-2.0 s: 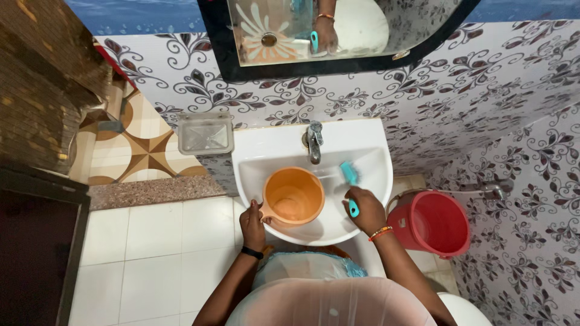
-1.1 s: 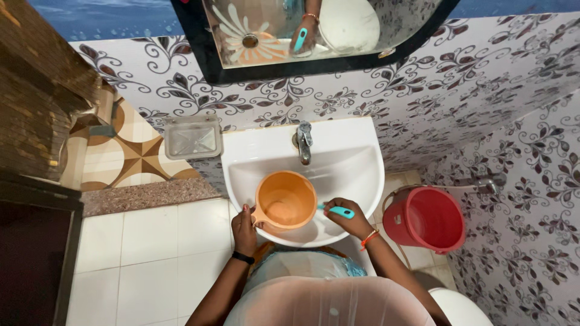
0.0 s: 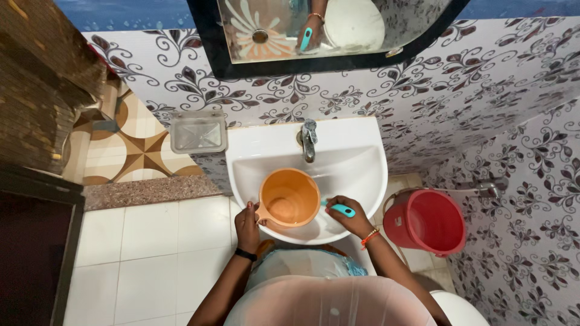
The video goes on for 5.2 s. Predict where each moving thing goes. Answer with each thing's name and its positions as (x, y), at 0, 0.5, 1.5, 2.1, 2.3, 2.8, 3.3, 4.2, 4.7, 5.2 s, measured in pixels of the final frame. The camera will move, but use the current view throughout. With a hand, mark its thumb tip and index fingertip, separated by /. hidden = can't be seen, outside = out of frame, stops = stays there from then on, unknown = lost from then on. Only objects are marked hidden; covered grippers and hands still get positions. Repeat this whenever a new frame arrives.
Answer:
orange plastic mug: (289, 197) (288, 198) (288, 196) (287, 195) (288, 195) (288, 195) (298, 194) stops
turquoise scrub brush: (326, 204) (325, 203) (349, 206) (343, 214) (360, 191) (348, 204) (382, 172) (387, 163) (382, 164) (363, 166)
left hand: (249, 204)/(262, 213) (250, 204)/(261, 214) (251, 204)/(262, 208) (251, 202)/(259, 214) (251, 203)/(258, 216) (250, 203)/(261, 209) (259, 201)/(274, 211) (260, 200)/(268, 216) (261, 199)/(272, 214) (261, 199)/(267, 216)
right hand: (326, 210)/(328, 208) (324, 214)/(327, 208) (350, 212)/(351, 208) (342, 214)/(343, 213) (356, 204)/(360, 198) (349, 211)/(350, 207) (385, 185)/(384, 179) (385, 175)/(386, 171) (380, 175)/(383, 172) (364, 180)/(365, 176)

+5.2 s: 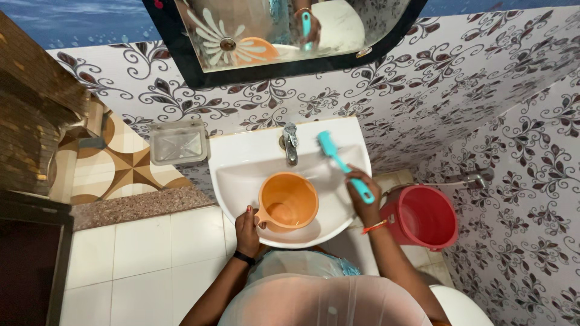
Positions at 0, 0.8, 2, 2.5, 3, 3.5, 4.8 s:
turquoise scrub brush: (345, 168) (363, 154) (361, 155) (334, 173) (327, 178) (357, 173) (359, 172)
right hand: (348, 181)/(348, 177) (360, 165)/(362, 160) (359, 170)/(361, 161) (337, 189)/(338, 181) (328, 195)/(329, 188) (354, 190)/(356, 182) (353, 187)/(356, 180)

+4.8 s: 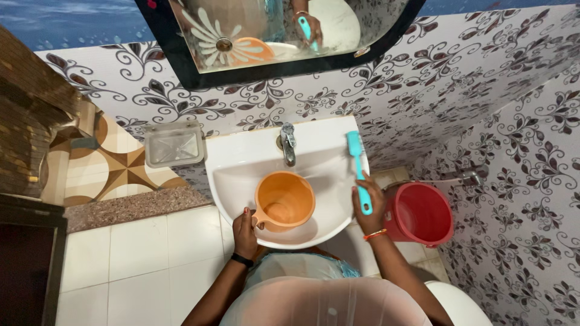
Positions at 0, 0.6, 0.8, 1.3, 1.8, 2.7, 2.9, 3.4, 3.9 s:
turquoise scrub brush: (360, 173) (364, 181) (351, 184) (343, 191) (341, 185) (340, 199) (348, 189) (349, 189) (340, 198)
right hand: (354, 187)/(356, 181) (360, 197)/(361, 190) (347, 202)/(348, 195) (341, 203)/(342, 195) (339, 199)/(340, 190) (339, 204)/(341, 202) (341, 196)/(345, 192) (342, 198)/(348, 192) (336, 207)/(340, 198)

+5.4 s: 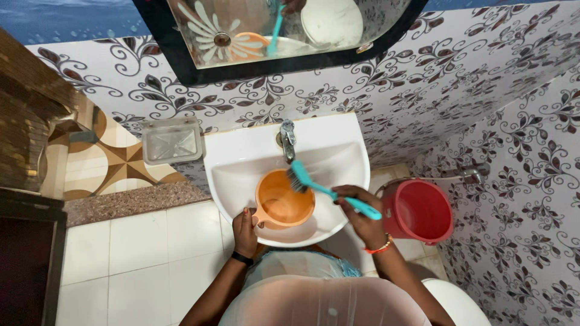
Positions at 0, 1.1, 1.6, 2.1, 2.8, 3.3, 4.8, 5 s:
turquoise scrub brush: (333, 193) (306, 212) (355, 187) (326, 159) (328, 152) (331, 164) (322, 152) (329, 168)
right hand: (339, 200)/(337, 191) (307, 219)/(307, 210) (358, 196)/(359, 189) (329, 168)/(329, 162) (330, 163)/(330, 156) (334, 176)/(333, 168) (324, 164)/(324, 156) (331, 182)/(332, 174)

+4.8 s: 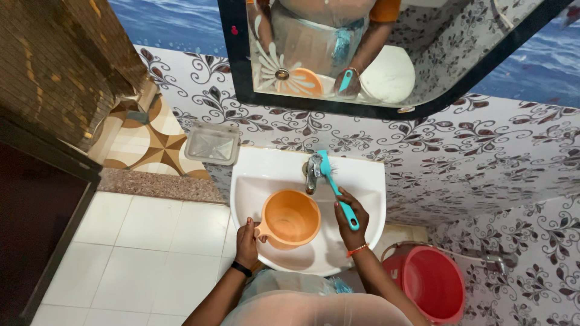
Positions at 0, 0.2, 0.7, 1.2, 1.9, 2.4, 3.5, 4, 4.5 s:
orange plastic mug: (291, 217) (290, 218) (289, 218) (285, 221) (285, 229) stops
turquoise scrub brush: (338, 192) (340, 209) (343, 207) (330, 220) (313, 207) (305, 195) (302, 184) (320, 226) (304, 238)
left hand: (248, 219)/(266, 233) (247, 220)/(267, 231) (245, 220)/(264, 235) (240, 223)/(255, 240) stops
right hand: (336, 204)/(339, 196) (338, 223)/(342, 216) (342, 220)/(344, 213) (332, 227)/(332, 218) (312, 210)/(312, 205) (305, 212)/(302, 203) (300, 197)/(301, 192) (331, 228)/(324, 226) (308, 247)/(304, 238)

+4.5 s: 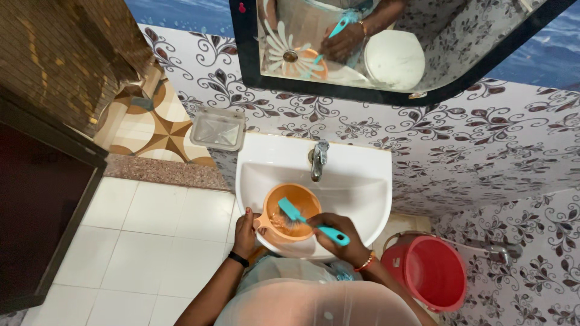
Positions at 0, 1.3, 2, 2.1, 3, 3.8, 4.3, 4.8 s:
turquoise scrub brush: (313, 223) (332, 205) (344, 197) (355, 201) (370, 200) (357, 205) (391, 205) (373, 206)
right hand: (316, 232)/(312, 224) (336, 218)/(336, 212) (348, 209)/(346, 206) (359, 211)/(356, 208) (373, 209)/(372, 204) (358, 213)/(357, 208) (396, 209)/(396, 205) (374, 214)/(377, 205)

